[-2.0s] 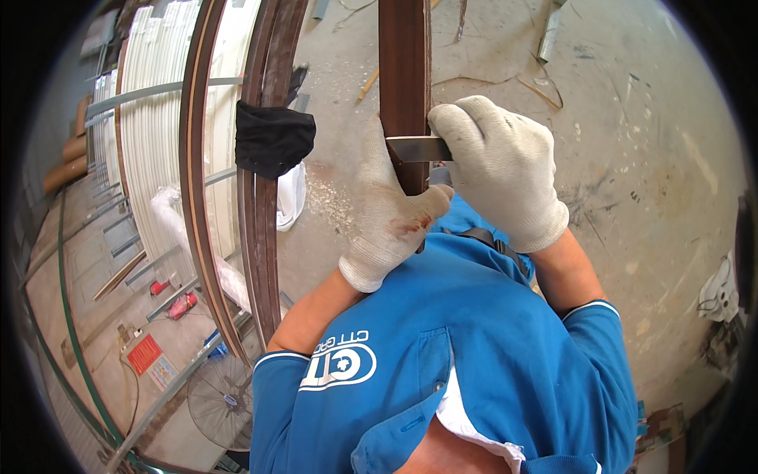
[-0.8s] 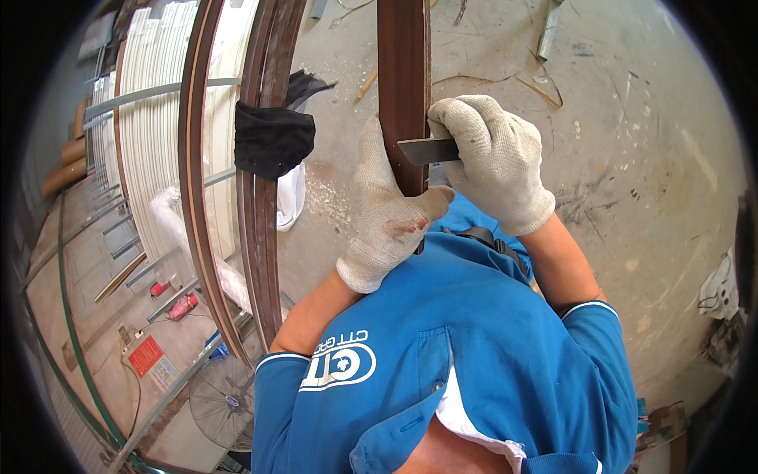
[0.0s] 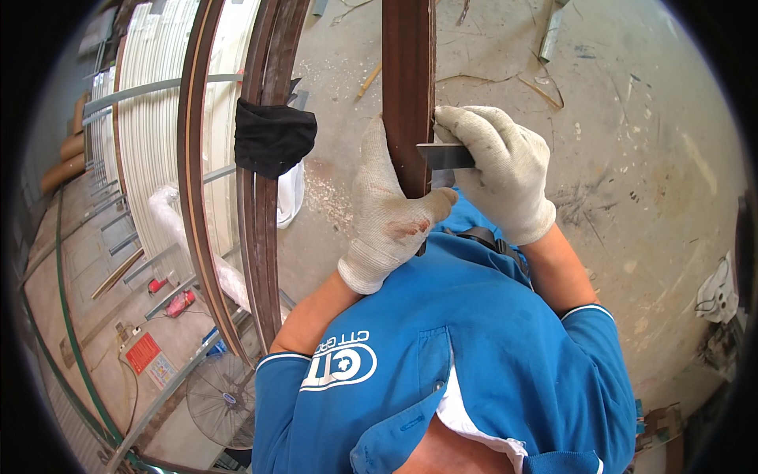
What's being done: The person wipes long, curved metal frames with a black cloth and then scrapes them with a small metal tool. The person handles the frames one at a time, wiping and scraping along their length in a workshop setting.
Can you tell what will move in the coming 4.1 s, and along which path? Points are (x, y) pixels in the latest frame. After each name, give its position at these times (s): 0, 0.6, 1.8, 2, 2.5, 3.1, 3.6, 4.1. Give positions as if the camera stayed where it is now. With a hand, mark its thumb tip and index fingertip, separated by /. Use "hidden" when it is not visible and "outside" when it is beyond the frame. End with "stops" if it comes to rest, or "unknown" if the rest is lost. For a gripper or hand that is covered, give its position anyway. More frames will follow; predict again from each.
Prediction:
small metal scraper blade: (447, 156) (482, 93) (476, 126) (454, 132) (499, 85) (428, 149) (521, 77) (462, 92)
left hand: (454, 196)/(416, 126) (453, 197)/(404, 121) (460, 195)/(418, 119) (461, 193)/(421, 122) (451, 190)/(404, 118) (445, 193)/(408, 131) (445, 189)/(393, 122) (455, 194)/(411, 123)
right hand: (454, 138)/(441, 114) (473, 85)/(475, 69) (452, 124)/(447, 103) (450, 136)/(446, 110) (474, 87)/(474, 76) (461, 144)/(444, 114) (483, 72)/(486, 59) (428, 105)/(423, 101)

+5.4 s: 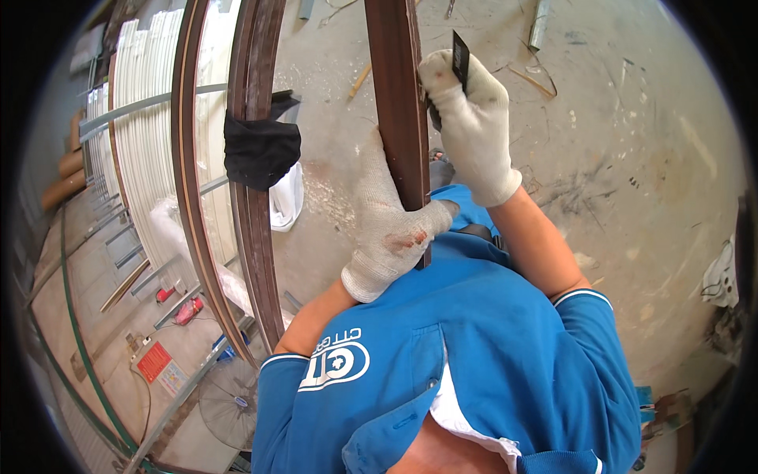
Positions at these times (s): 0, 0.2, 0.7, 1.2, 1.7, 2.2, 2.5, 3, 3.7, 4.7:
long dark brown frame strip: (399, 95) (398, 91) (399, 89) (399, 86) (401, 82) (391, 77) (383, 79) (385, 74) (389, 72) (382, 67)
small metal scraper blade: (459, 60) (473, 78) (462, 45) (456, 38) (456, 7) (443, 5) (444, 24) (431, 7) (450, 25) (442, 5)
left hand: (457, 206)/(412, 131) (453, 205)/(411, 128) (460, 203)/(411, 126) (460, 204)/(413, 129) (448, 205)/(403, 132) (443, 197)/(394, 126) (437, 189)/(384, 123) (426, 199)/(386, 131) (424, 207)/(386, 139) (428, 188)/(377, 126)
right hand: (416, 81)/(415, 83) (422, 74)/(419, 90) (410, 59)/(417, 62) (407, 47)/(414, 57) (420, 11)/(417, 29) (400, 14)/(401, 25) (395, 37)/(397, 45) (396, 15)/(401, 42) (399, 26)/(397, 38) (394, 18)/(392, 26)

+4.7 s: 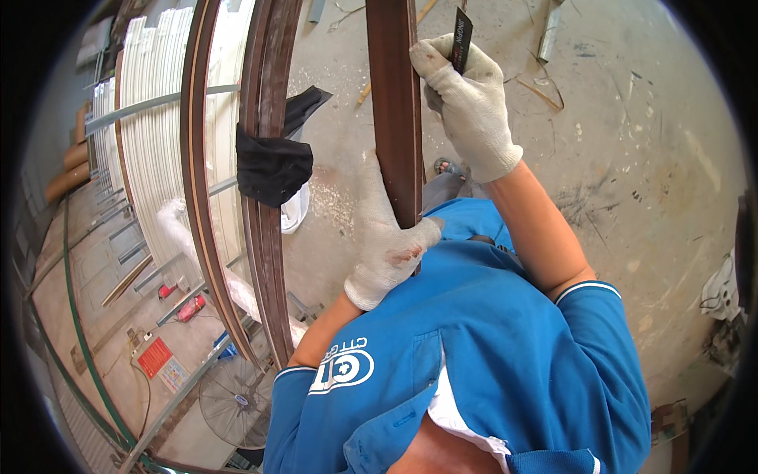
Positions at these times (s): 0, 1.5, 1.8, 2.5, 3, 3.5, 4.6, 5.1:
long dark brown frame strip: (397, 100) (397, 100) (394, 100) (402, 94) (405, 88) (398, 79) stops
small metal scraper blade: (461, 41) (455, 47) (511, 19) (437, 37) (446, 31) (452, 33) (456, 0) (450, 13)
left hand: (437, 223)/(389, 158) (445, 222)/(382, 157) (438, 221)/(387, 154) (443, 219)/(392, 153) (443, 257)/(426, 207) (444, 221)/(399, 159) (428, 253)/(421, 206) (442, 218)/(396, 150)
right hand: (413, 54)/(409, 61) (431, 55)/(430, 52) (473, 11)/(469, 21) (410, 40)/(391, 31) (423, 26)/(397, 32) (422, 25)/(392, 15) (424, 11)/(408, 28) (418, 18)/(405, 31)

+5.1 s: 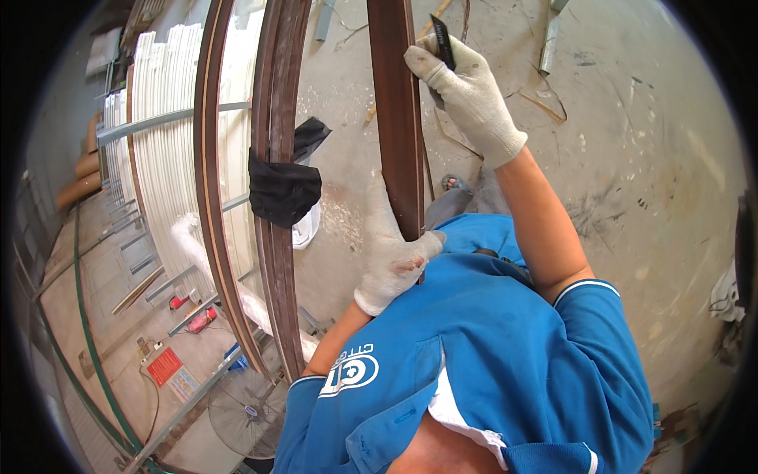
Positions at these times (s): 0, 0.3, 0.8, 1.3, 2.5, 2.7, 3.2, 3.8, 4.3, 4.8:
long dark brown frame strip: (398, 109) (398, 109) (398, 110) (391, 110) (382, 63) (403, 66) (405, 83) (406, 87) (401, 92) (409, 93)
small metal scraper blade: (443, 43) (448, 38) (440, 48) (496, 13) (412, 31) (420, 17) (456, 63) (459, 59) (468, 45) (458, 58)
left hand: (442, 239)/(399, 175) (443, 238)/(389, 177) (439, 236)/(387, 174) (433, 234)/(382, 170) (449, 176)/(395, 111) (464, 176)/(413, 119) (456, 203)/(416, 124) (456, 180)/(410, 114) (447, 182)/(398, 113) (458, 191)/(408, 118)
right hand: (412, 50)/(402, 62) (417, 51)/(411, 57) (415, 56)/(416, 52) (464, 11)/(464, 16) (396, 34)/(373, 46) (409, 15)/(382, 35) (460, 65)/(436, 64) (434, 68)/(433, 69) (434, 53)/(429, 53) (432, 65)/(435, 66)

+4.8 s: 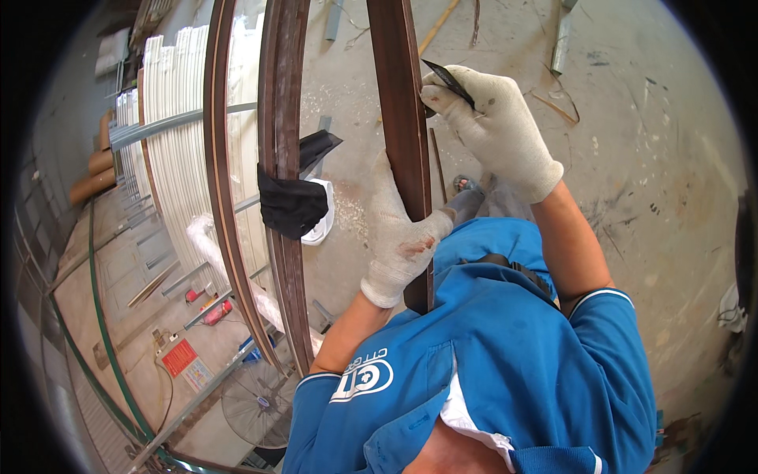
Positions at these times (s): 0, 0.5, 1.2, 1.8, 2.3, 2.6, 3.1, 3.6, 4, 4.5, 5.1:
long dark brown frame strip: (404, 118) (401, 121) (412, 122) (407, 121) (407, 122) (405, 126) (407, 127) (402, 121) (381, 114) (377, 93) (328, 120)
small metal scraper blade: (450, 83) (448, 72) (460, 75) (464, 76) (457, 80) (456, 87) (466, 70) (514, 4) (456, 47) (392, 164) (455, 29)
left hand: (451, 217)/(404, 143) (451, 210)/(396, 146) (457, 210)/(405, 142) (452, 203)/(397, 143) (450, 201)/(398, 148) (450, 204)/(403, 151) (449, 205)/(396, 149) (450, 206)/(393, 144) (432, 215)/(383, 146) (436, 223)/(396, 150) (376, 242)/(354, 153)
right hand: (423, 93)/(428, 92) (426, 88)/(425, 87) (434, 93)/(433, 96) (433, 95)/(426, 95) (436, 94)/(436, 93) (437, 93)/(432, 85) (454, 67)/(445, 53) outside (419, 60)/(419, 47) (383, 151)/(375, 138) (431, 39)/(425, 28)

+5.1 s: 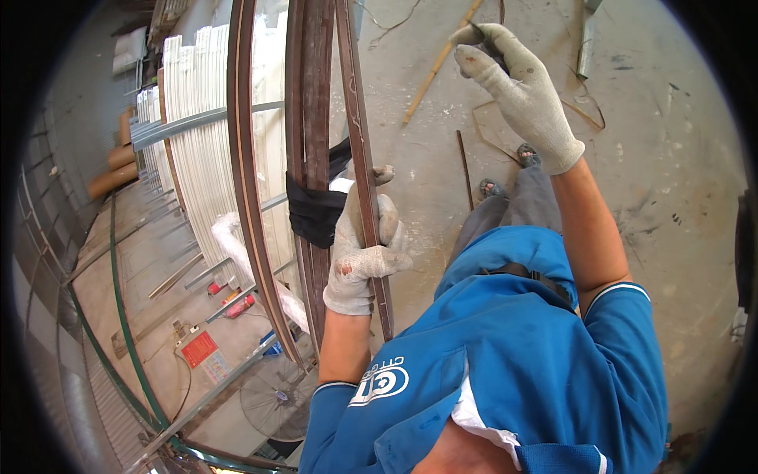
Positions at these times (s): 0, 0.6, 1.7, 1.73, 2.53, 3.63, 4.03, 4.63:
long dark brown frame strip: (360, 140) (389, 139) (407, 140) (407, 140) (399, 124) (388, 115) (345, 128) (323, 131)
small metal scraper blade: (489, 46) (453, 9) (439, 42) (438, 38) (472, 57) outside (461, 89) (431, 46)
left hand: (408, 265)/(386, 172) (433, 262)/(394, 175) (452, 241)/(405, 168) (452, 240)/(405, 167) (440, 235)/(388, 163) (444, 243)/(397, 159) (395, 264)/(359, 164) (361, 298)/(355, 185)
right hand: (465, 57)/(457, 43) (412, 15)/(409, 14) (437, 44)/(423, 28) (438, 36)/(427, 26) (432, 65)/(429, 39) outside (444, 113)/(421, 88) (381, 54)/(365, 33)

